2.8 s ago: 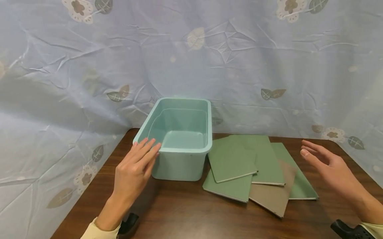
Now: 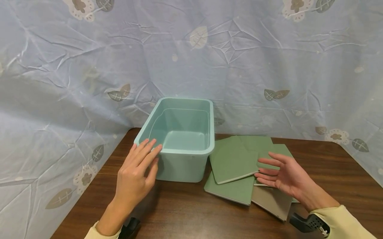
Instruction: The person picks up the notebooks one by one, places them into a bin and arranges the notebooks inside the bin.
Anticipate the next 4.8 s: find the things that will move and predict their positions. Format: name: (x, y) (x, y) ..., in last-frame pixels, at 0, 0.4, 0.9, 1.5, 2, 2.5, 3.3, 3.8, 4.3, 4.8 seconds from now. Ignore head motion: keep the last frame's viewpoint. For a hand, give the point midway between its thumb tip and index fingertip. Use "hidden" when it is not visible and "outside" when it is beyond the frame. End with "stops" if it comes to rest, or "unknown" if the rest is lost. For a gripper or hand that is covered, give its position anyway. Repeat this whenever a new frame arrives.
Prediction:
small green notebook: (232, 160) (229, 159) (226, 159) (226, 159) (227, 159) (227, 159) (234, 157) (244, 151) (249, 135) (257, 114)
right hand: (256, 154) (251, 153) (244, 154) (235, 159) (234, 161) (234, 160) (245, 159) (256, 153) (264, 137) (272, 119)

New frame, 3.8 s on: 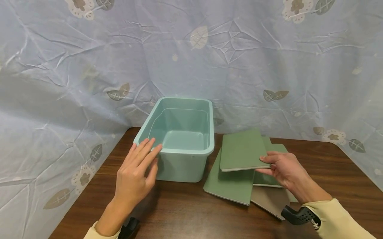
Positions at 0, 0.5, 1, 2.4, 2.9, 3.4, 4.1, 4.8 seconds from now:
small green notebook: (244, 151) (249, 135) (257, 115) (232, 106) (212, 103) (196, 102) (188, 103) (185, 108)
right hand: (255, 153) (263, 137) (272, 120) (248, 112) (225, 109) (207, 108) (197, 109) (194, 114)

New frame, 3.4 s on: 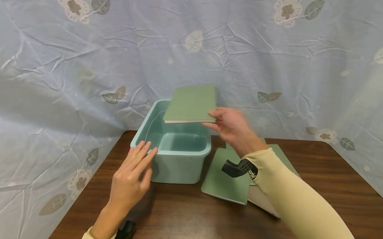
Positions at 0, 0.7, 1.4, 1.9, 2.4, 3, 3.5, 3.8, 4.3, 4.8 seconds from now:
small green notebook: (192, 104) (184, 105) (181, 111) (180, 146) stops
right hand: (203, 110) (193, 111) (190, 116) (193, 107) (195, 103) (189, 113) (192, 132) (195, 131) (200, 130) (207, 131)

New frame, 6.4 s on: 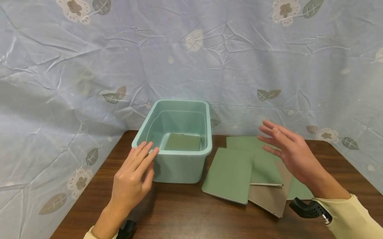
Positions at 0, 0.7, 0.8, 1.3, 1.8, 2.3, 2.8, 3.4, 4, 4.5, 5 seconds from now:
small green notebook: (229, 175) (229, 175) (229, 175) (229, 175) (229, 175) (229, 175) (229, 173) (228, 172) (227, 172) (227, 171) (235, 163)
right hand: (259, 127) (263, 131) (261, 136) (254, 164) (253, 173) (250, 177) (242, 175) stops

